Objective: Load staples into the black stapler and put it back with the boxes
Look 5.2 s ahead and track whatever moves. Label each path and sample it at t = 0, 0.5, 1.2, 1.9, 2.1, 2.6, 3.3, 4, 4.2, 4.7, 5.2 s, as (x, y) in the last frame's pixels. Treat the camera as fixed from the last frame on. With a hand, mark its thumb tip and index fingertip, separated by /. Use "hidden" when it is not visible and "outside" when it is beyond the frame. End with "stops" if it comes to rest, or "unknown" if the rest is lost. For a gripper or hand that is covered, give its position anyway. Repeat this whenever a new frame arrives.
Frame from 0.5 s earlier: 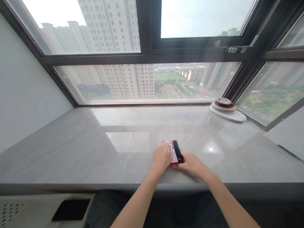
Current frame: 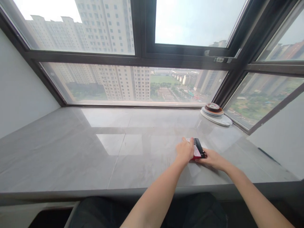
black stapler: (199, 148) (198, 149) (198, 149) (198, 149) (198, 149) (198, 149) (198, 149) (198, 149) (196, 149) (144, 154) (157, 157)
pink staple box: (196, 153) (193, 153) (193, 153) (193, 153) (193, 153) (193, 153) (193, 153) (193, 153) (191, 153) (136, 159) (127, 154)
small white box: (190, 141) (188, 143) (188, 143) (188, 143) (188, 143) (188, 143) (188, 143) (188, 143) (186, 143) (136, 148) (133, 145)
left hand: (192, 139)/(187, 140) (148, 156)/(150, 153) (143, 167)/(142, 153) unknown
right hand: (198, 161)/(196, 152) (166, 167)/(164, 155) (154, 164)/(156, 152) (154, 165)/(156, 152) unknown

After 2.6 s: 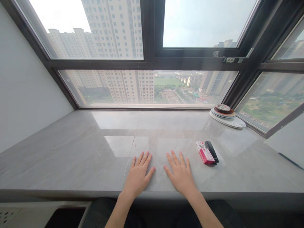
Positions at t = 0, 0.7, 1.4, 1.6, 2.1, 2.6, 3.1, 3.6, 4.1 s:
black stapler: (212, 152) (212, 152) (212, 152) (209, 152) (156, 156) (169, 160) (169, 159) (168, 160) (166, 160)
pink staple box: hidden hidden hidden hidden hidden (148, 162) (148, 162) (150, 161) (160, 171)
pink staple box: hidden hidden hidden hidden hidden (142, 156) (134, 151) stops
pink staple box: (207, 156) (207, 156) (207, 156) (205, 156) (149, 161) (139, 156) (126, 156) (122, 165) (122, 165)
small white box: (200, 146) (200, 146) (200, 146) (198, 146) (150, 149) (149, 147) stops

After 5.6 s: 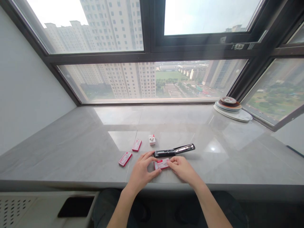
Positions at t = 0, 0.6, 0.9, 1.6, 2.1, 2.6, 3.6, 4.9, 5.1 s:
black stapler: (174, 151) (175, 151) (174, 150) (174, 152) (174, 152) (175, 152) (164, 150) (155, 153) (154, 154)
pink staple box: (162, 164) (163, 164) (163, 164) (166, 163) (165, 164) (168, 164) (147, 166) hidden hidden
pink staple box: (137, 145) (137, 145) (137, 145) (137, 145) (137, 145) (137, 145) (137, 145) (146, 141) (144, 143)
strip of staples: hidden hidden (160, 152) (161, 166) hidden hidden hidden hidden hidden
left hand: (158, 170)/(159, 162) (159, 169)/(161, 156) (158, 169)/(161, 156) (155, 165)/(154, 162) (160, 162)/(161, 169) (165, 165)/(164, 156) (149, 166)/(147, 165) (153, 147)/(155, 140) (147, 153)/(150, 144)
right hand: (166, 161)/(170, 166) (166, 153)/(165, 155) (159, 152)/(160, 152) (173, 160)/(175, 165) (169, 160)/(171, 167) (192, 155)/(194, 148) (167, 152)/(165, 148) unknown

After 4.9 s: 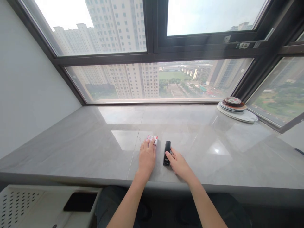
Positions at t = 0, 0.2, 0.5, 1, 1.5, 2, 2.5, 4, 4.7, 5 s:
black stapler: (157, 153) (155, 153) (135, 152) (128, 147) stops
pink staple box: (148, 140) (146, 142) (127, 143) (120, 140) stops
small white box: (154, 140) (150, 143) (131, 143) (125, 139) stops
left hand: (155, 147)/(156, 139) (148, 152)/(151, 143) (129, 152)/(132, 143) (122, 148)/(126, 141) (123, 147)/(126, 141) (122, 147)/(124, 139) (150, 156)/(154, 148) unknown

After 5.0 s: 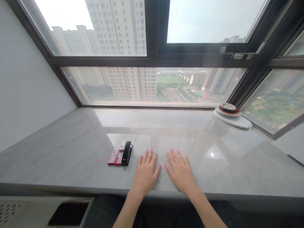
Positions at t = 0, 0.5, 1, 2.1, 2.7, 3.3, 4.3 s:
black stapler: (127, 153) (127, 153) (127, 152) (169, 149) stops
pink staple box: (119, 158) (119, 158) (119, 158) (119, 158) (121, 156) (165, 166) (169, 165)
left hand: (159, 165)/(158, 154) (159, 167)/(159, 154) (158, 170)/(159, 156) (160, 165)/(159, 153) (128, 162)/(124, 154) (166, 173)/(166, 162) (163, 170)/(162, 158)

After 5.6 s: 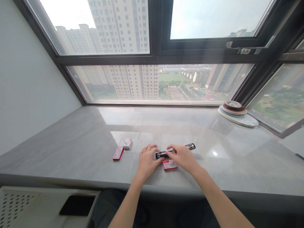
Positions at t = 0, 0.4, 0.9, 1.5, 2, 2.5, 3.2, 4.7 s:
black stapler: (176, 151) (175, 152) (166, 152) (178, 153) (168, 156) stops
pink staple box: (170, 165) (170, 165) (170, 165) (159, 160) (162, 159) (162, 164) (162, 164) hidden
pink staple box: (122, 142) (122, 142) (122, 142) (122, 142) (122, 142) (122, 142) (122, 142) (162, 160)
pink staple box: (118, 153) (118, 153) (118, 153) (118, 153) (118, 153) (127, 161) (163, 162) hidden
left hand: (163, 158)/(161, 153) (163, 158)/(161, 153) (162, 158)/(162, 152) (160, 167)/(167, 151) (164, 166)/(163, 147) (132, 165)/(129, 153) (169, 175)/(168, 159) (169, 175)/(165, 152)
right hand: (168, 152)/(167, 151) (182, 154)/(180, 157) (168, 153)/(167, 150) (176, 149)/(177, 150) (169, 154)/(169, 152) (169, 154)/(169, 154) (169, 156)/(169, 157) (171, 156)/(171, 153)

